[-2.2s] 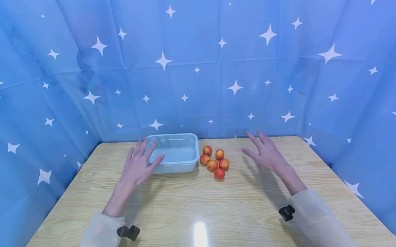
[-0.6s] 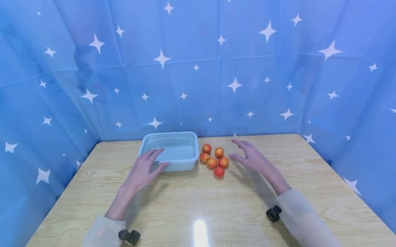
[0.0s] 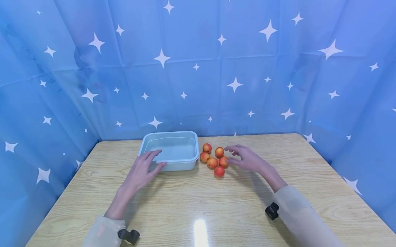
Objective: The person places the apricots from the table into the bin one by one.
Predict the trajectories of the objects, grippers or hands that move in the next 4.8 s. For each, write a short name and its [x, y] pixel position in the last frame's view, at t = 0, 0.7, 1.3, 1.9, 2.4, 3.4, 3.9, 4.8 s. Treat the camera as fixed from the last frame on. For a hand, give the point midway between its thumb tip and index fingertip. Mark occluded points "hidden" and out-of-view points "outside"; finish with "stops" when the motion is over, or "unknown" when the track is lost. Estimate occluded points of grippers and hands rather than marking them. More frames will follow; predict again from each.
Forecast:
orange-red apricot: [223, 162] [223, 161] [225, 161] [226, 153] [225, 148] [212, 142] [204, 142] [190, 147]
right hand: [230, 156] [227, 163] [228, 162] [230, 154] [228, 149] [216, 143] [207, 143] [193, 149]

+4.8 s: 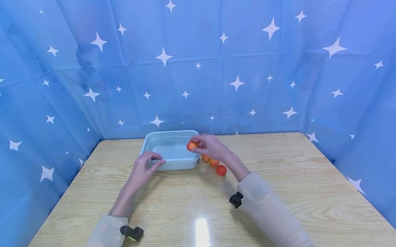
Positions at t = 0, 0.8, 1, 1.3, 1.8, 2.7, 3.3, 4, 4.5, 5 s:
orange-red apricot: [192, 146] [180, 153] [176, 154] [171, 157] stops
right hand: [195, 148] [190, 148] [191, 147] [194, 144] [200, 143] [211, 147] [215, 153] [221, 161] [222, 167] [224, 171]

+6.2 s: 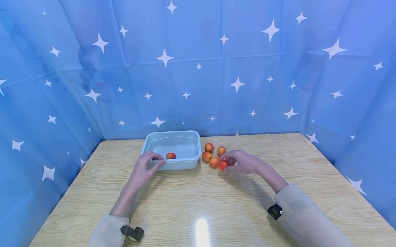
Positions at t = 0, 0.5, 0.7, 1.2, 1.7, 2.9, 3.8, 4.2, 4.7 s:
red apricot: [223, 165] [222, 157] [221, 154] [217, 149] [212, 146] [195, 145] [187, 148] [189, 157] [189, 157]
right hand: [227, 167] [225, 159] [225, 156] [220, 151] [215, 147] [200, 146] [191, 150] [190, 149] [192, 146]

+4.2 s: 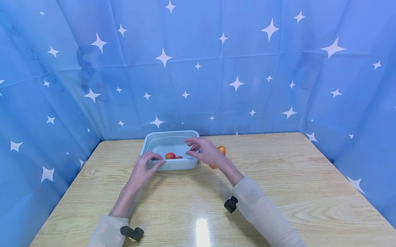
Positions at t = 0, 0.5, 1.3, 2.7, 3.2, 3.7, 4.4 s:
right hand: [189, 149] [191, 145] [201, 142] [217, 141] [220, 143] [223, 147] [223, 150]

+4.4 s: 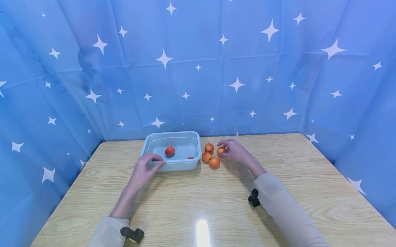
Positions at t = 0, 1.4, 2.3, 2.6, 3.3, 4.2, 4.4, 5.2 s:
yellow-orange apricot: [222, 152] [220, 147] [208, 143] [203, 142] [194, 145] [183, 150] [179, 159] [179, 159]
right hand: [224, 151] [222, 148] [211, 143] [206, 143] [196, 145] [186, 150] [186, 149] [193, 148]

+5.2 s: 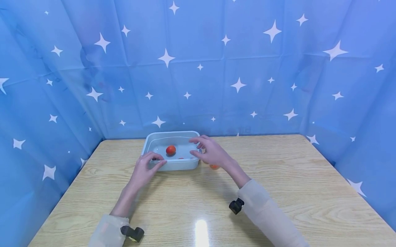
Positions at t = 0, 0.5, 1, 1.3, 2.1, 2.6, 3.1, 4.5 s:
orange apricot: [214, 167] [214, 167] [214, 167] [214, 167] [214, 167] [214, 167] [215, 163] [214, 151]
right hand: [194, 148] [198, 148] [205, 148] [208, 149] [216, 154] [217, 159] [218, 163] [216, 152]

